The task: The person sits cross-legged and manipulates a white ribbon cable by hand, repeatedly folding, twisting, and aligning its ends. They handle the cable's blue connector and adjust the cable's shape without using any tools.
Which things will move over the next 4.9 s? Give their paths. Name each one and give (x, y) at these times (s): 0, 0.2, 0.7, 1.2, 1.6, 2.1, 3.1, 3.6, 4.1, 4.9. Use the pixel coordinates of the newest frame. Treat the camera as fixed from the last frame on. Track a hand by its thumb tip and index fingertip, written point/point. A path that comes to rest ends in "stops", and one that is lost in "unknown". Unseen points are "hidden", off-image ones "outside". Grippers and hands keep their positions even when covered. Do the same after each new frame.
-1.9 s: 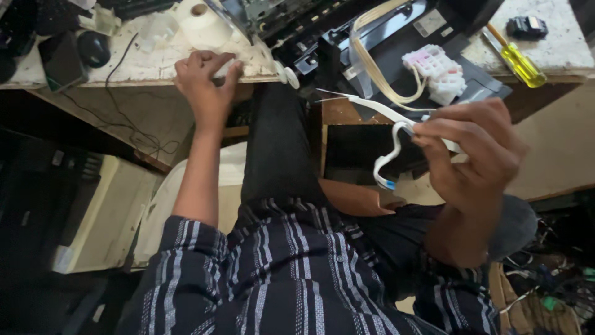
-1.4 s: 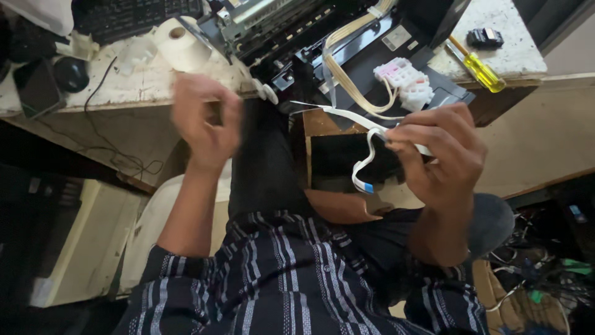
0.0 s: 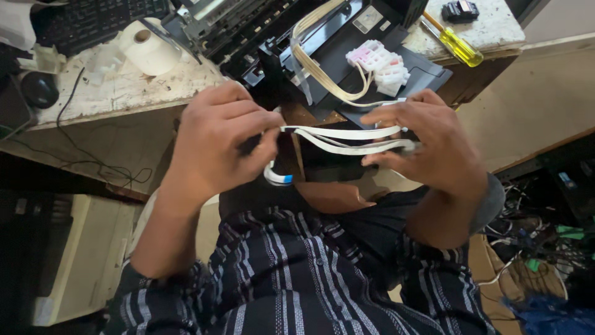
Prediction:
white ribbon cable bundle with blue connectors: (333, 140) (329, 138) (328, 139) (338, 140) (296, 143) (263, 117) (264, 106) (266, 107) (270, 131) (279, 130)
left hand: (274, 131)/(277, 122) (261, 130)/(265, 122) (259, 144)/(263, 133) (304, 163)/(304, 123) (296, 161)/(300, 142) (262, 134)/(267, 126) (262, 120)/(255, 112) (244, 108)/(262, 100) (231, 88)/(222, 69) (263, 123)/(266, 108)
right hand: (364, 166)/(366, 122) (381, 148)/(380, 115) (396, 119)/(404, 91) (350, 136)/(346, 118) (317, 133)/(314, 118) (282, 145)/(260, 99) (282, 110)/(296, 100) (287, 106)/(301, 103) (280, 128)/(299, 121) (296, 120)/(313, 114)

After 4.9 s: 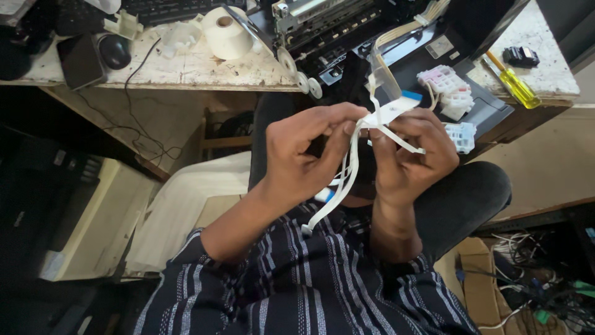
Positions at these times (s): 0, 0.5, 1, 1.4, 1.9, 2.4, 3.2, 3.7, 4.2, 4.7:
white ribbon cable bundle with blue connectors: (358, 132) (365, 117) (360, 115) (358, 127) (358, 127) (348, 116) (339, 123) (341, 117) (347, 120) (346, 121)
left hand: (350, 122)/(359, 109) (355, 123)/(353, 101) (345, 113)/(345, 98) (351, 127)/(352, 112) (349, 129)/(352, 115) (340, 121)/(343, 104) (330, 128)/(328, 117) (327, 121)/(323, 111) (338, 129)/(335, 108) (338, 127)/(338, 114)
right hand: (374, 126)/(389, 124) (370, 124)/(384, 120) (361, 126)/(414, 103) (350, 135)/(361, 112) (354, 128)/(362, 120) (354, 115)/(363, 103) (343, 125)/(356, 112) (357, 125)/(378, 125) (354, 123)/(372, 125) (350, 122)/(365, 112)

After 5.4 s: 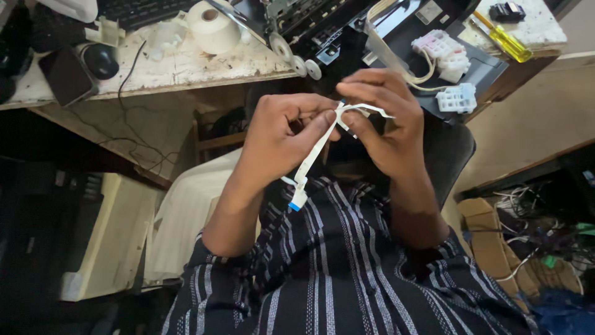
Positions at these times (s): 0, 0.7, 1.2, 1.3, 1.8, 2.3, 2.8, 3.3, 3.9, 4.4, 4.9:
white ribbon cable bundle with blue connectors: (327, 132) (328, 127) (336, 112) (337, 111) (335, 112) (343, 116) (342, 116) (342, 116) (343, 115) (347, 117) (346, 118)
left hand: (332, 114)/(340, 109) (327, 113)/(338, 107) (329, 116)/(336, 99) (330, 117)/(334, 101) (337, 117)/(337, 105) (340, 120)/(337, 107) (344, 119)/(338, 106) (341, 116)/(337, 106) (342, 117)/(338, 107) (345, 122)/(341, 110) (342, 124)/(338, 113)
right hand: (342, 113)/(343, 86) (340, 113)/(345, 93) (342, 108)/(349, 97) (342, 109)/(349, 96) (344, 109)/(349, 93) (345, 115)/(353, 100) (350, 114)/(356, 106) (352, 114)/(356, 105) (351, 113)/(357, 106) stops

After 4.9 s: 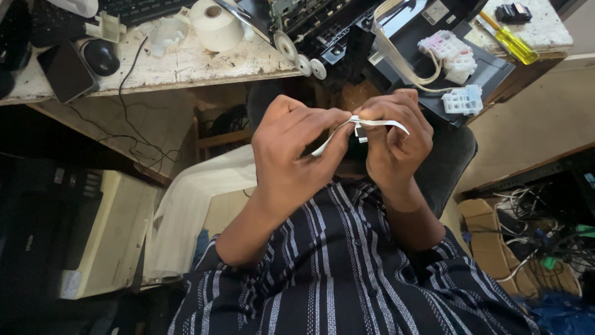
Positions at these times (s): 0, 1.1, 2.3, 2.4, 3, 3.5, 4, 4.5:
white ribbon cable bundle with blue connectors: (351, 120) (358, 126) (365, 112) (365, 111) (352, 130) (379, 133) (382, 111) (357, 83)
left hand: (347, 125)/(344, 114) (349, 127)/(349, 117) (358, 122)/(356, 107) (358, 123)/(356, 108) (342, 141)/(355, 144) (350, 166)/(362, 170) (344, 151)/(357, 153) (332, 151)/(349, 155)
right hand: (359, 112)/(365, 110) (369, 114)/(366, 121) (381, 105)/(381, 103) (380, 105)/(380, 103) (384, 97)/(383, 98) (421, 78)/(422, 78) (451, 46)/(447, 37) outside

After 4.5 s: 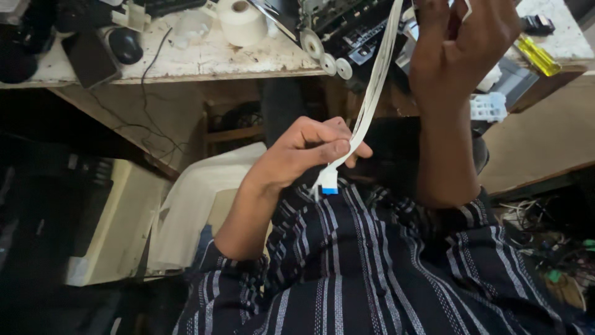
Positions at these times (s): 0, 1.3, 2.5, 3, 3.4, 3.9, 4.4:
white ribbon cable bundle with blue connectors: (377, 79) (452, 110) (424, 112) (411, 127) (397, 125) (399, 128) (399, 130)
left hand: (346, 149)/(364, 154) (393, 169)/(395, 137) (359, 148)/(356, 145) (351, 160)/(356, 162) (338, 136)/(341, 140) (337, 144)/(330, 140) (326, 136)/(320, 129)
right hand: outside (554, 32)/(553, 25) (550, 52)/(548, 55) (519, 61)/(516, 62) (491, 97)/(500, 91) (512, 95)/(508, 103) (505, 105)/(511, 112)

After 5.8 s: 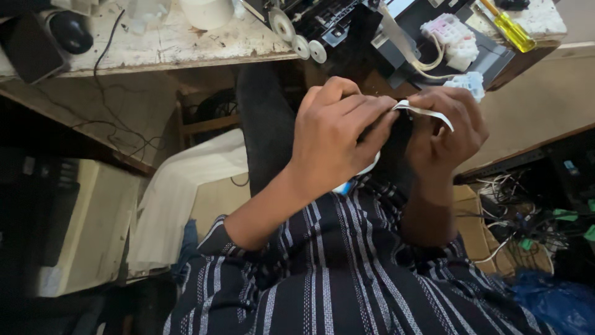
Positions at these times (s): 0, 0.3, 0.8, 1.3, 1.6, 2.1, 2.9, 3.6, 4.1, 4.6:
white ribbon cable bundle with blue connectors: (395, 108) (392, 105) (387, 117) (385, 112) (385, 114) (382, 117) (376, 112) (375, 108) (371, 116) (370, 122)
left hand: (395, 117)/(394, 99) (384, 118)/(393, 95) (365, 128)/(377, 116) (354, 128)/(364, 104) (356, 128)/(357, 117) (351, 130)/(352, 121) (326, 126)/(327, 116) (314, 115)/(313, 105) (310, 118)/(305, 110) (317, 132)/(308, 121)
right hand: (420, 98)/(420, 98) (426, 94)/(427, 94) (446, 88)/(446, 87) (454, 87)/(456, 87) (455, 88)/(459, 88) (459, 81)/(461, 83) (465, 85)/(465, 87) (461, 89)/(462, 95) (447, 96)/(452, 100) (452, 100)/(456, 103)

